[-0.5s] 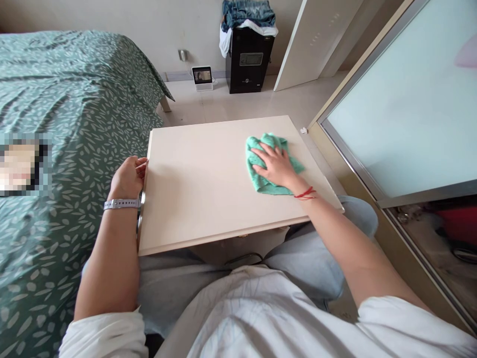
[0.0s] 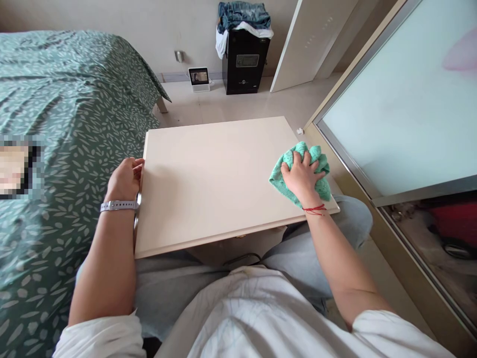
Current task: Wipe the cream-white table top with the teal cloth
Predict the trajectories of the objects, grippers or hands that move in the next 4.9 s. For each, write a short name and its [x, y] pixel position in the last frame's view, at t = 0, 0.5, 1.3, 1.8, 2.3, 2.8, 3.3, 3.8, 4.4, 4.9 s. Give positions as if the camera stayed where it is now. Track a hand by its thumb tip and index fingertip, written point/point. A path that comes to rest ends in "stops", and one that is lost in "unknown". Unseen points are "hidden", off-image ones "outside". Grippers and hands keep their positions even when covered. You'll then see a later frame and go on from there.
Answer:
teal cloth: [300, 174] [216, 192] [165, 218] [207, 200] [303, 177] [303, 191] [200, 212] [164, 213] [167, 152] [244, 129]
left hand: [137, 163]/[140, 160] [135, 163]/[140, 160] [130, 163]/[139, 159] [131, 162]/[139, 160] [133, 164]/[139, 161] [134, 164]/[139, 161] [131, 163]/[139, 159] [122, 162]/[134, 159] [126, 161]/[135, 159] unknown
right hand: [284, 163]/[290, 155] [192, 194]/[194, 174] [144, 234]/[134, 221] [192, 208]/[179, 192] [283, 172]/[281, 158] [282, 185]/[284, 171] [176, 228]/[170, 203] [134, 229]/[135, 205] [147, 156]/[146, 145] [229, 125]/[231, 120]

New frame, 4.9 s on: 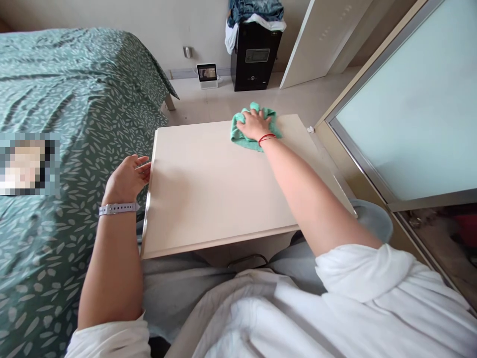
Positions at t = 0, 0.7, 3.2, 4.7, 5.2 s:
teal cloth: [254, 127] [306, 153] [171, 159] [280, 146] [194, 159]
right hand: [239, 123]/[240, 117] [292, 146]/[295, 137] [155, 167]/[147, 161] [260, 137]/[266, 133] [173, 163]/[173, 151]

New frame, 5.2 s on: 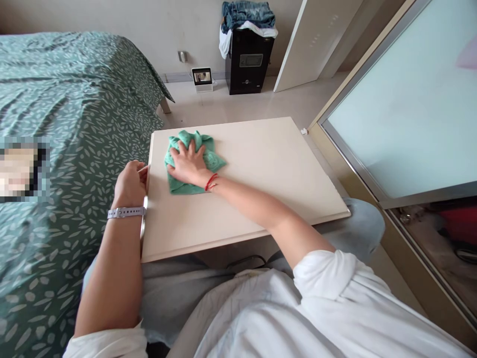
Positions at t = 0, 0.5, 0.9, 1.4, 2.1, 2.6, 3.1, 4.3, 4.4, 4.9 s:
teal cloth: [192, 161] [167, 180] [211, 159] [281, 142] [278, 156] [197, 176] [180, 180] [301, 164] [293, 163] [202, 173]
left hand: [139, 167]/[141, 164] [129, 164]/[136, 162] [132, 166]/[139, 163] [136, 167]/[141, 164] [140, 166]/[142, 164] [133, 166]/[140, 163] [136, 164]/[144, 159] [139, 164]/[150, 159] stops
right hand: [170, 166]/[170, 154] [146, 190]/[142, 176] [192, 165]/[186, 152] [264, 136]/[262, 129] [259, 148]/[262, 143] [174, 181]/[173, 165] [159, 190]/[153, 175] [283, 157]/[285, 150] [274, 157]/[277, 149] [181, 177]/[182, 161]

